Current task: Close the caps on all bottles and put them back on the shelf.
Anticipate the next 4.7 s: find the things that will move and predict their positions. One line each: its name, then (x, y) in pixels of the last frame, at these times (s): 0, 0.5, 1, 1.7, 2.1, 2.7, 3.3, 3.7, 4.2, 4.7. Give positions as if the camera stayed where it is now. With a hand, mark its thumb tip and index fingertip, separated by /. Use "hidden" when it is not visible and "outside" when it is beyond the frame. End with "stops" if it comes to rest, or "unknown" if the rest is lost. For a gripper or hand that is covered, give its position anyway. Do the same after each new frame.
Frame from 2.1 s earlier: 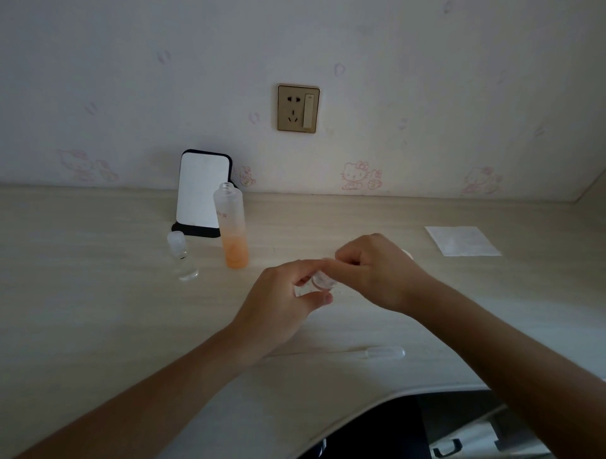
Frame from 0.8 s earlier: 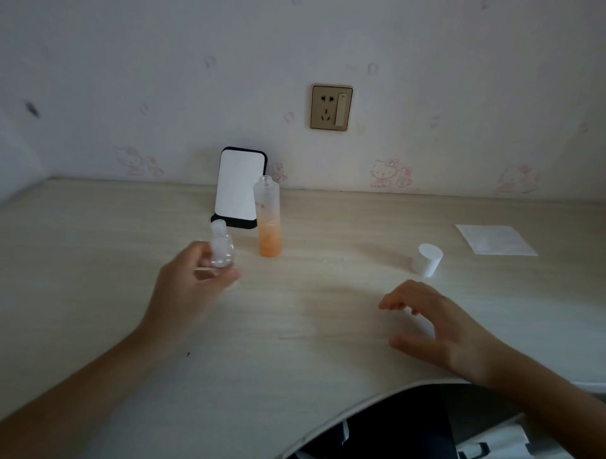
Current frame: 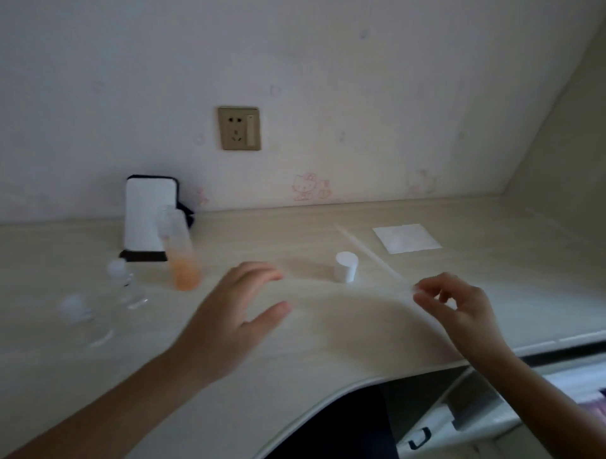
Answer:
tall frosted orange bottle: (179, 249) (179, 249) (179, 249) (172, 239) (234, 263) (251, 264) (248, 263) (247, 264) (254, 279) (249, 299)
white bottle cap: (346, 267) hidden hidden (340, 260) (278, 207) (257, 226) (245, 227) (248, 231) (245, 235) (238, 251)
clear plastic pipette: (390, 271) (416, 238) (427, 256) stops
left hand: (287, 304)/(282, 280) (416, 262)/(400, 259) (405, 240)/(400, 226) (200, 235)/(153, 222) (248, 261)/(238, 241) (260, 278)/(250, 253) (258, 275)/(248, 251) (257, 274)/(246, 249) (263, 282)/(257, 258) (224, 298)/(215, 280)
right hand: (415, 297)/(415, 293) (428, 255)/(431, 258) (427, 256)/(433, 249) (326, 269)/(338, 256) (271, 217)/(279, 205) (237, 235)/(281, 235) (239, 228)/(257, 216) (238, 192)/(273, 218) (231, 237)/(254, 225) (219, 269)/(244, 263)

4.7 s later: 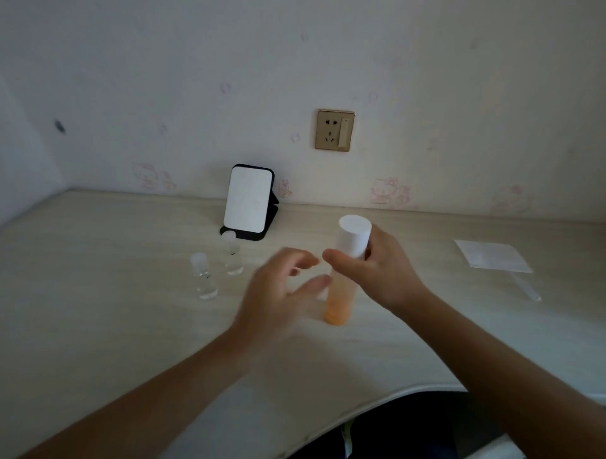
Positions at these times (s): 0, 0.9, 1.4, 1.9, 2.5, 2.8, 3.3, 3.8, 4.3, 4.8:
small clear bottle: (204, 276) (238, 255) (335, 317) (415, 432) outside outside hidden hidden hidden hidden
small clear bottle: (232, 254) (248, 249) (354, 317) (502, 451) outside hidden hidden hidden hidden hidden
tall frosted orange bottle: (344, 282) (349, 285) (444, 329) outside outside hidden hidden hidden hidden hidden
white bottle cap: (352, 236) (363, 241) (476, 283) outside hidden hidden hidden hidden hidden hidden
left hand: (327, 276)/(318, 260) (255, 260)/(250, 262) (356, 340)/(356, 331) outside/(516, 455) outside unknown
right hand: (327, 250)/(344, 250) (322, 284)/(334, 288) (408, 327)/(423, 338) outside outside unknown

